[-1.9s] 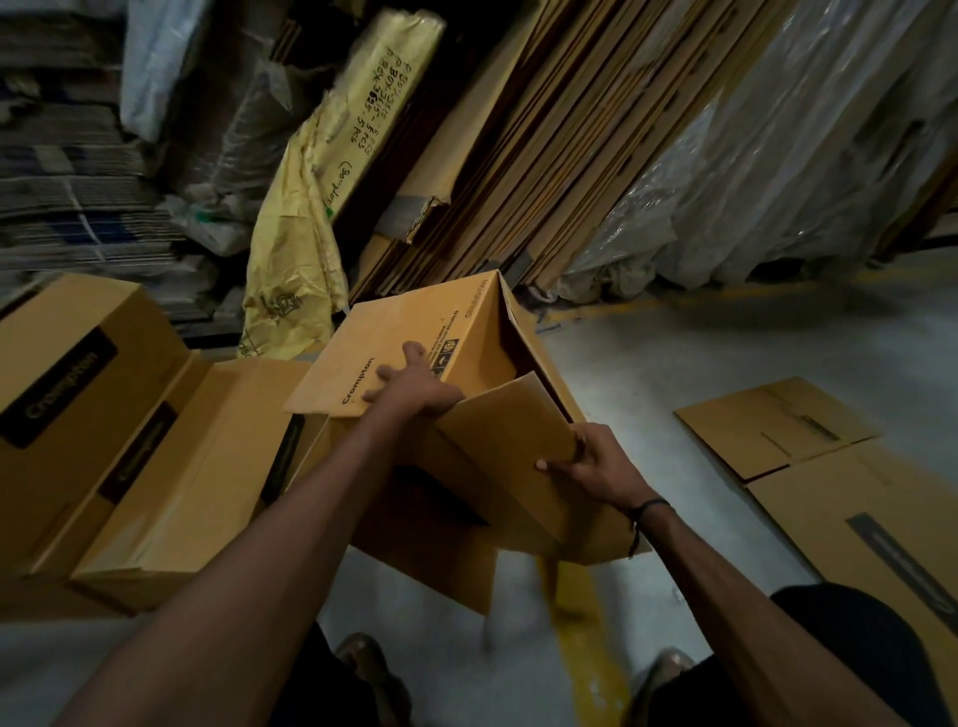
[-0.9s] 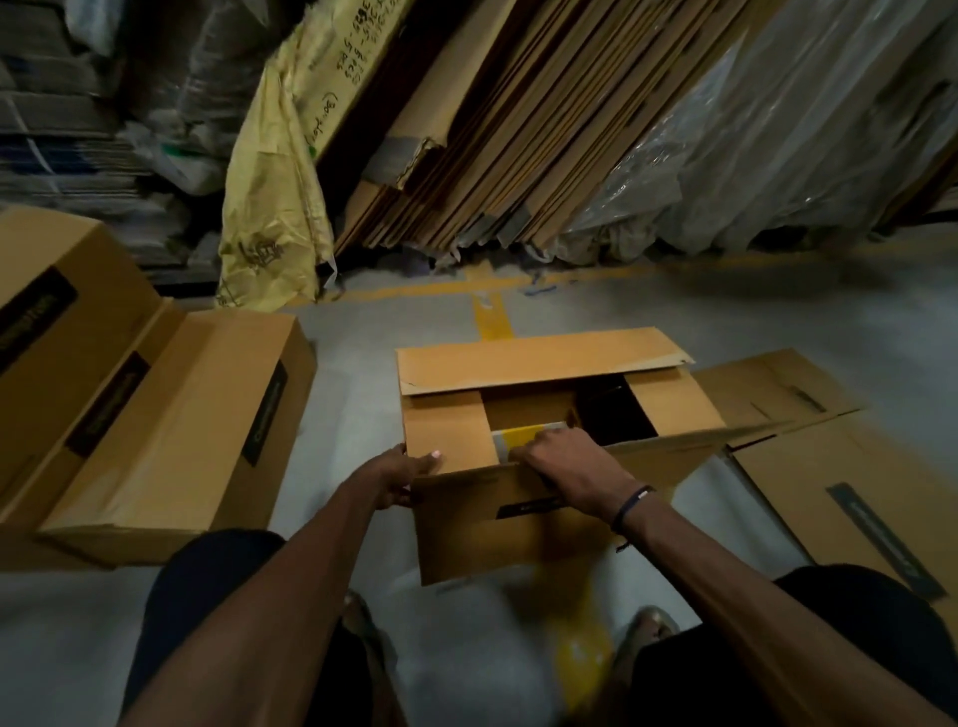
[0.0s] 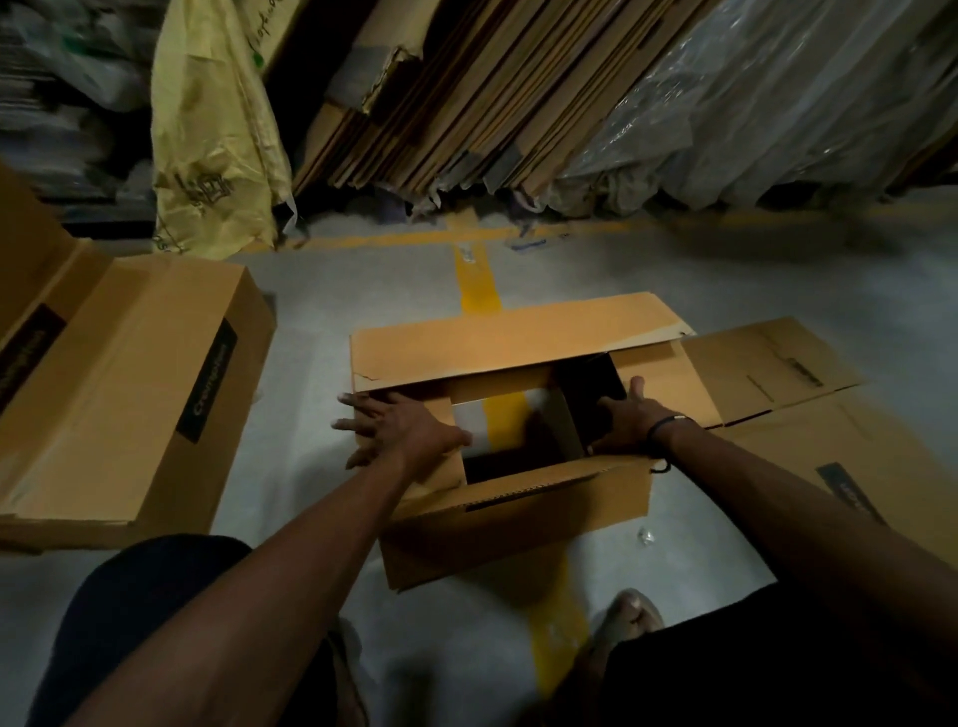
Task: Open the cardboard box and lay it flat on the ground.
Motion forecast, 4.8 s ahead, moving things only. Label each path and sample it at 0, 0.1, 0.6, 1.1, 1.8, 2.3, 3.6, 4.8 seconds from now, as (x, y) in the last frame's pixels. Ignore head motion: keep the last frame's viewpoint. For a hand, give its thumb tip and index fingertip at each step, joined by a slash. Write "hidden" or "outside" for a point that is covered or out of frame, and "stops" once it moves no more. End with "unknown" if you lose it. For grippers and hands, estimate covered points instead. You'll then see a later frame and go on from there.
brown Crompton cardboard box: (521, 435) (519, 429) (524, 406) (547, 444) (562, 461) (587, 450) (657, 398) outside
left hand: (473, 436)/(383, 393) (468, 433)/(384, 390) (443, 388)/(367, 366) (361, 370)/(376, 389) (338, 388)/(342, 403) (396, 408)/(392, 414) (392, 366)/(323, 391) (774, 350)/(734, 341)
right hand: (593, 450)/(600, 404) (612, 440)/(616, 402) (660, 369)/(656, 359) (735, 384)/(745, 353) (780, 368)/(777, 405) (774, 381)/(760, 374) (715, 382)/(702, 367) (871, 406)/(906, 404)

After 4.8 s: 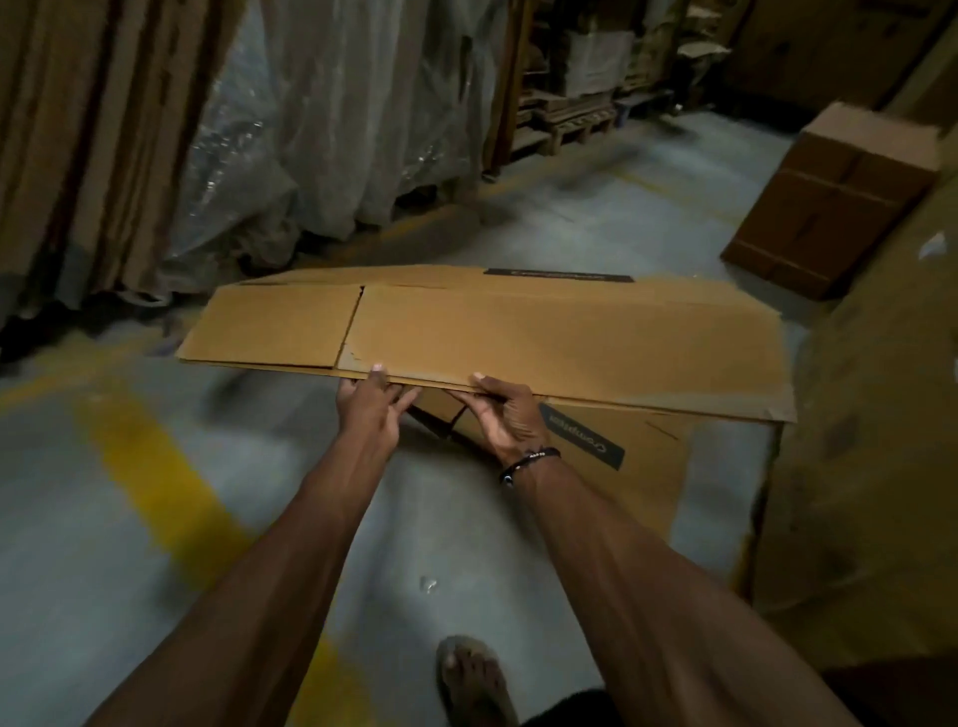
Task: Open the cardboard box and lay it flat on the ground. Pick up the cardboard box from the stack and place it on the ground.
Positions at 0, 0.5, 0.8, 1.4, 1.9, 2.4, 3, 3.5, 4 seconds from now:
brown Crompton cardboard box: (501, 337) (513, 397) (507, 413) (374, 470) stops
left hand: (388, 374)/(363, 377) (437, 420)/(429, 414) (435, 450)/(435, 449) (442, 432)/(448, 431) (304, 400)/(320, 398) unknown
right hand: (475, 387)/(481, 382) (489, 443)/(494, 427) (490, 474)/(488, 474) (518, 471)/(499, 480) (500, 399)/(477, 404) (92, 357)/(14, 393) unknown

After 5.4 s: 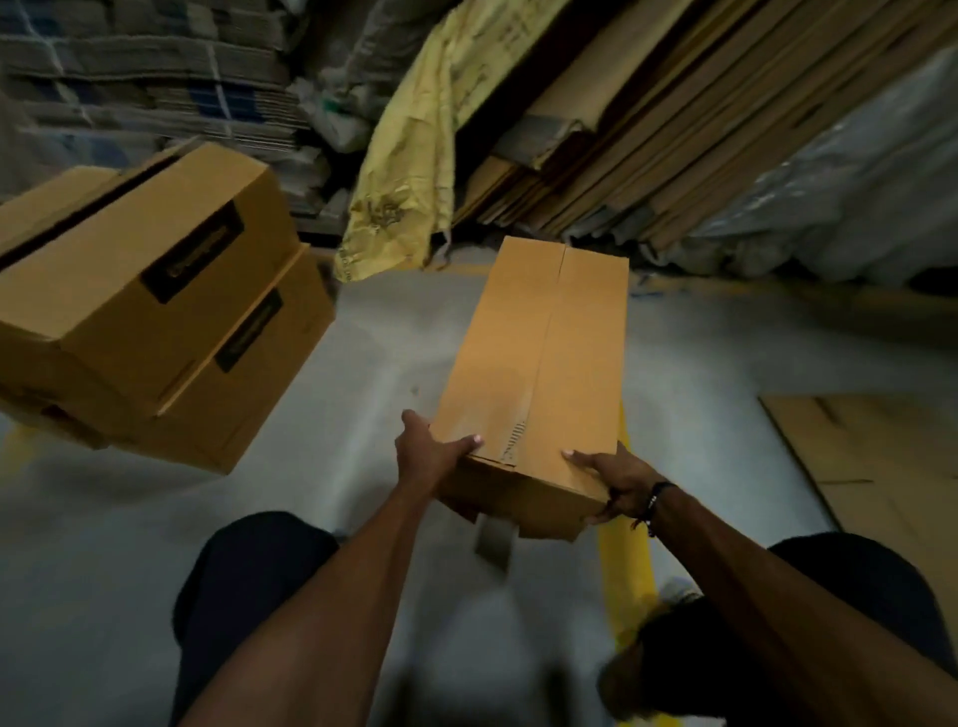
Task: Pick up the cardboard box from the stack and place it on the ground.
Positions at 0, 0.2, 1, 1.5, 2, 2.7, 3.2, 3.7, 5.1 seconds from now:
brown Crompton cardboard box: (536, 375) (582, 404) (552, 424) (548, 425) (549, 434) (549, 456) (570, 476) (574, 481) (569, 460)
left hand: (482, 437)/(430, 426) (542, 473)/(481, 452) (570, 505)/(563, 521) (537, 437)/(536, 381) (553, 478)/(531, 416) (481, 443)/(444, 408) (472, 454)/(431, 443) (457, 421)/(457, 444) (501, 477)/(497, 473)
right hand: (558, 453)/(581, 442) (612, 478)/(634, 469) (641, 477)/(690, 465) (607, 491)/(684, 466) (641, 487)/(682, 430) (653, 496)/(692, 469) (692, 465)/(732, 468) (742, 498)/(756, 515) (663, 502)/(660, 483)

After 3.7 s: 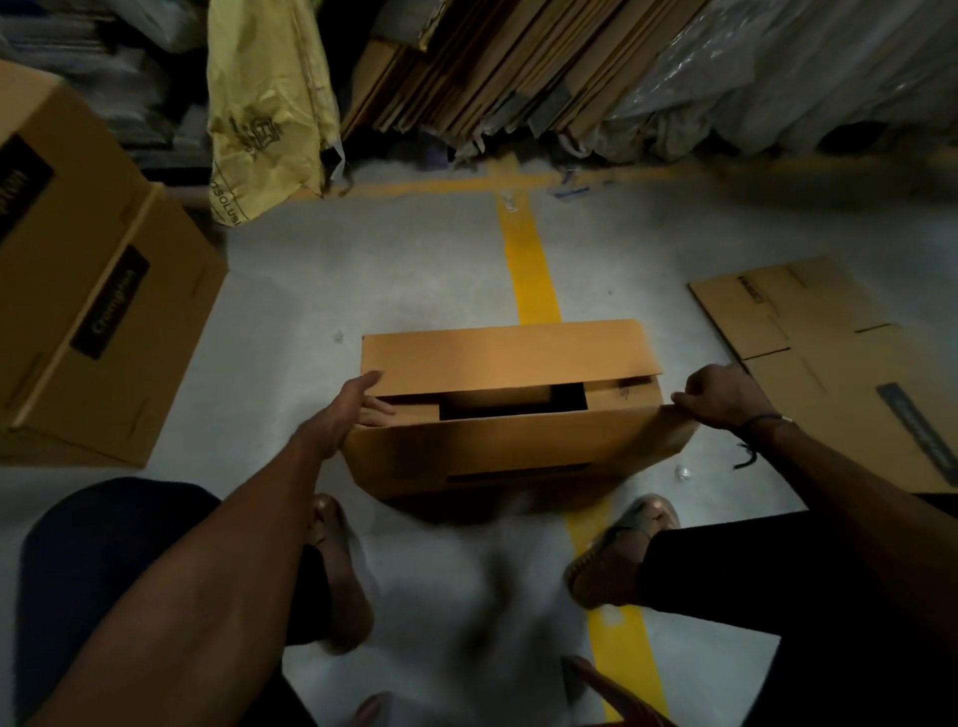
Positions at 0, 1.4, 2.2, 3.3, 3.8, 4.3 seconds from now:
brown Crompton cardboard box: (516, 408) (510, 386) (520, 394) (466, 352) (467, 351) (599, 308)
left hand: (380, 370)/(387, 393) (441, 417)/(437, 414) (363, 404)/(347, 394) (627, 354)/(649, 283) (586, 313)/(590, 259) (623, 205)/(614, 134)
right hand: (678, 395)/(692, 409) (605, 412)/(601, 392) (697, 397)/(699, 416) (621, 286)/(628, 296) (662, 326)/(671, 336) (800, 280)/(784, 278)

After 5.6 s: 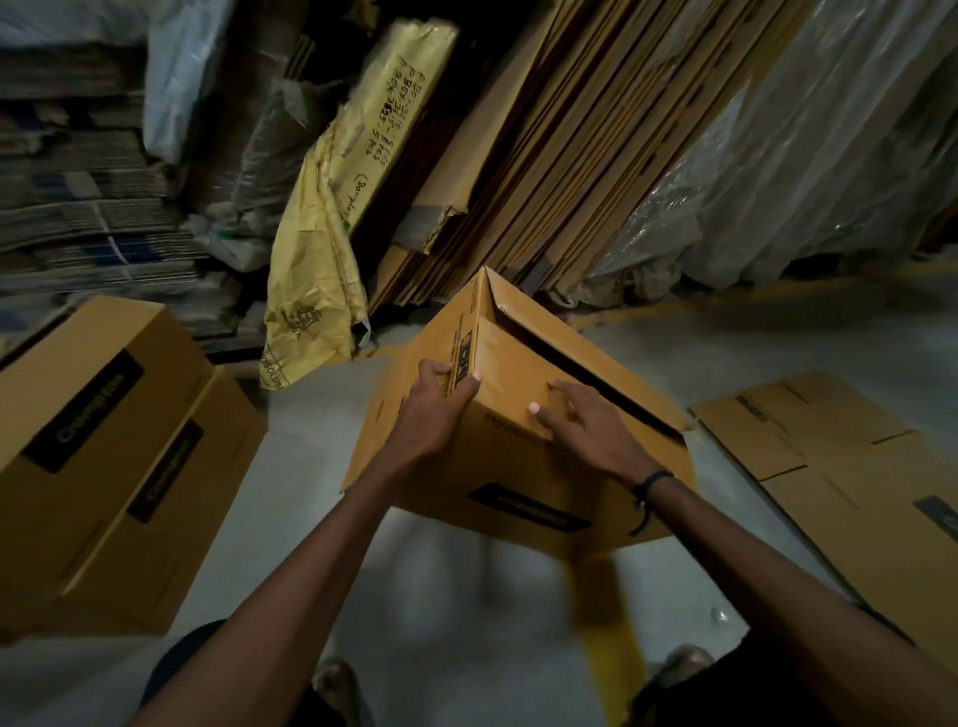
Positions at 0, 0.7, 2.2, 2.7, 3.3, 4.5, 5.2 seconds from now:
brown Crompton cardboard box: (516, 420) (500, 426) (574, 517) (582, 514) (583, 497) (581, 518) (583, 527)
left hand: (478, 371)/(453, 369) (377, 388)/(388, 411) (496, 518)/(512, 482) (512, 508)/(498, 501) (486, 481)/(472, 437) (485, 477)/(480, 483) (508, 538)/(514, 507)
right hand: (533, 404)/(551, 382) (524, 420)/(555, 399) (651, 533)/(647, 498) (659, 515)/(678, 518) (722, 482)/(728, 447) (774, 428)/(764, 447) (643, 422)/(658, 452)

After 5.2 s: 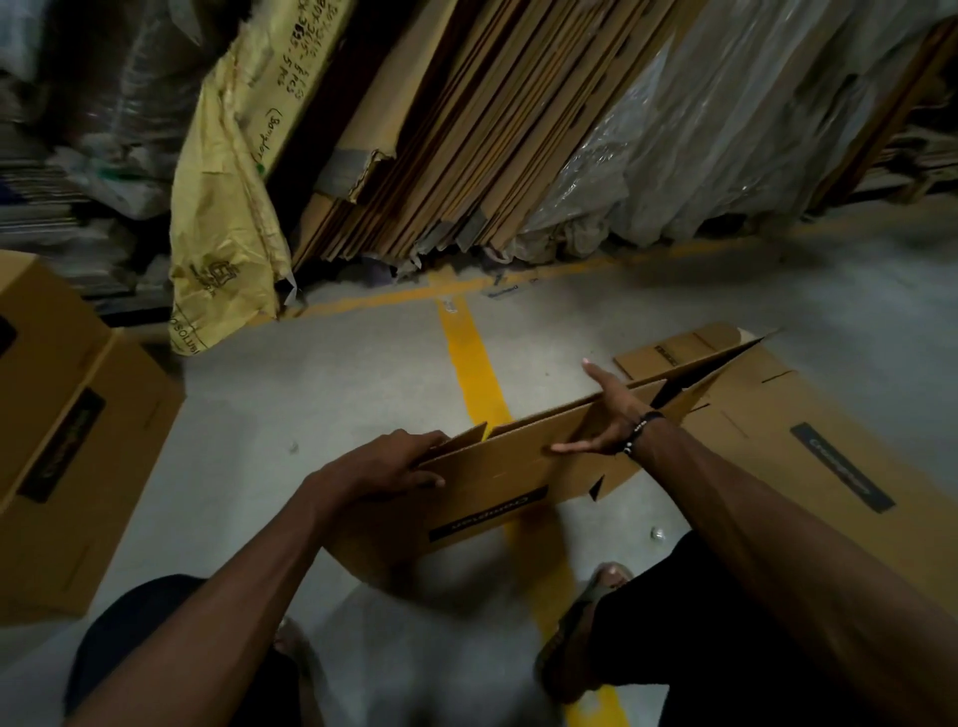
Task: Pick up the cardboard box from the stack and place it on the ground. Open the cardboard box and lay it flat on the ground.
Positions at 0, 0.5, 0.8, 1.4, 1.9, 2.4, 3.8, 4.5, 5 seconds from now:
brown Crompton cardboard box: (516, 465) (519, 439) (566, 371) (729, 308) (839, 357) (759, 419) (810, 461) stops
left hand: (446, 479)/(451, 451) (485, 435)/(468, 436) (499, 403)/(496, 438) (612, 268)/(607, 275) (747, 306)/(748, 304) (693, 374)/(698, 376) (684, 407)/(689, 431) (689, 351)/(699, 362) (527, 309)/(543, 314)
right hand: (570, 365)/(584, 393) (564, 398)/(554, 398) (580, 366)/(568, 361) (695, 301)/(700, 285) (821, 354)/(837, 352) (736, 410)/(747, 409) (746, 484)/(728, 485) (805, 389)/(776, 400) (685, 317)/(665, 322)

